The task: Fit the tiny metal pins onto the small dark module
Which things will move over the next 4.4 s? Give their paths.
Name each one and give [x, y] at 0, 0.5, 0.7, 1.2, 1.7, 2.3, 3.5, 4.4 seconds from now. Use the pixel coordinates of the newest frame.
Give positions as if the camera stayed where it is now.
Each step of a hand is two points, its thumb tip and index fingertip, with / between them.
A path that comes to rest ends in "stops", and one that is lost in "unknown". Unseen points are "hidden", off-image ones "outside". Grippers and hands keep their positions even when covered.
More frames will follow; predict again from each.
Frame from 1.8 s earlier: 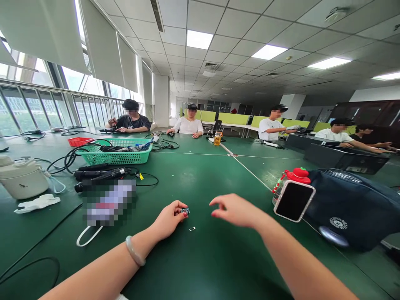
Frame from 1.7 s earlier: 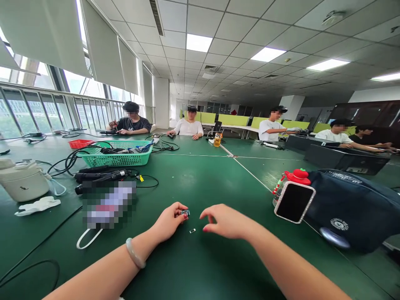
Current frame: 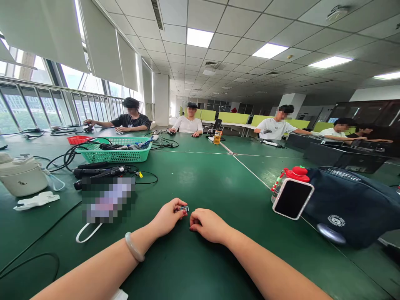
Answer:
right hand: [191, 228]/[193, 228] [192, 229]/[193, 229] [192, 229]/[194, 228] [193, 228]/[193, 228] [193, 227]/[193, 228] [195, 218]/[193, 219] [203, 200]/[206, 210] [212, 191]/[212, 201]

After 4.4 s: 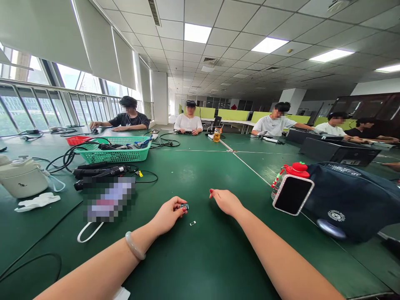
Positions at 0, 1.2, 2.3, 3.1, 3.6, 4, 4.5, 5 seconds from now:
tiny metal pin piece: [193, 223] [193, 223] [193, 223] [192, 224] [191, 222] [193, 214] stops
right hand: [212, 189]/[212, 199] [234, 174]/[233, 184] [191, 233]/[192, 225] [195, 225]/[196, 227] [194, 223]/[194, 225] [196, 217]/[196, 215] stops

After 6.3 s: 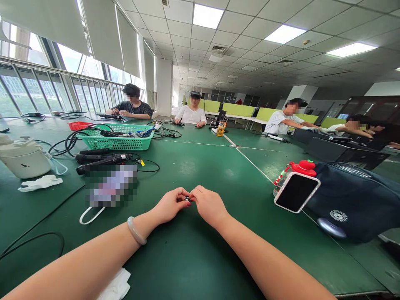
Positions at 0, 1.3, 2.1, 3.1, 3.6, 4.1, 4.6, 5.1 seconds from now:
left hand: [190, 203]/[190, 200] [190, 197]/[188, 193] [190, 196]/[190, 194] [190, 198]/[188, 198] [188, 199]/[189, 198] [188, 196]/[188, 199] [189, 201]/[190, 198] [154, 186]/[159, 184]
right hand: [195, 197]/[193, 200] [193, 194]/[192, 197] [192, 195]/[191, 193] [188, 200]/[186, 200] [187, 201]/[184, 197] [184, 202]/[181, 193] [181, 205]/[179, 195] [244, 173]/[238, 175]

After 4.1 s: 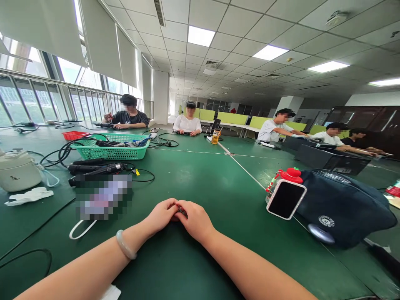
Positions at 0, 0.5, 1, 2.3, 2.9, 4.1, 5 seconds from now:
left hand: [182, 206]/[182, 209] [183, 212]/[184, 208] [149, 197]/[154, 194] [150, 191]/[151, 191] [182, 206]/[185, 207] [182, 208]/[185, 208] [181, 202]/[183, 200]
right hand: [178, 212]/[176, 203] [175, 215]/[174, 205] [237, 181]/[232, 183] [215, 196]/[214, 198] [216, 195]/[213, 196] unknown

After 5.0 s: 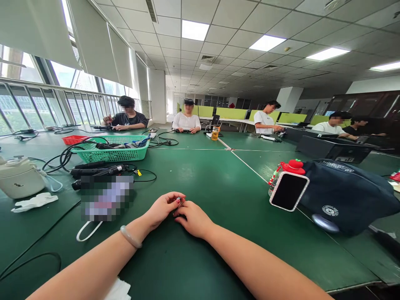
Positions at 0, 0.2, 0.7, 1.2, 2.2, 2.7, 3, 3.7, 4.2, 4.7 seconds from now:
tiny metal pin piece: hidden hidden hidden [187, 215] [187, 215] [187, 215] [187, 215] [187, 215] [188, 217] [186, 206]
left hand: [183, 200]/[185, 198] [184, 201]/[186, 199] [185, 201]/[186, 200] [184, 202]/[186, 202] [179, 203]/[182, 203] [178, 203]/[182, 202] [178, 203]/[182, 202] [180, 206]/[182, 206] [185, 205]/[186, 206] [186, 207]/[189, 202]
right hand: [177, 219]/[173, 217] [181, 215]/[177, 217] [187, 210]/[183, 213] [188, 211]/[184, 214] [189, 209]/[182, 207] unknown

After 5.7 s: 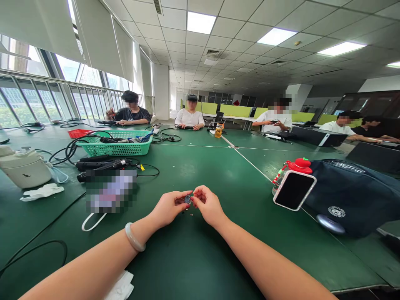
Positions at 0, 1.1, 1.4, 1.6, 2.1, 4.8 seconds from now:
small dark module: [188, 199] [186, 198] [179, 195] [182, 198] [185, 205] [184, 206]
left hand: [190, 206]/[193, 193] [187, 205]/[191, 192] [183, 200]/[185, 194] [185, 203]/[187, 196] [189, 211]/[189, 204] [186, 210]/[185, 204]
right hand: [193, 198]/[195, 196] [190, 200]/[191, 199] [194, 215]/[194, 215] [193, 212]/[193, 214] [192, 204]/[189, 208] unknown

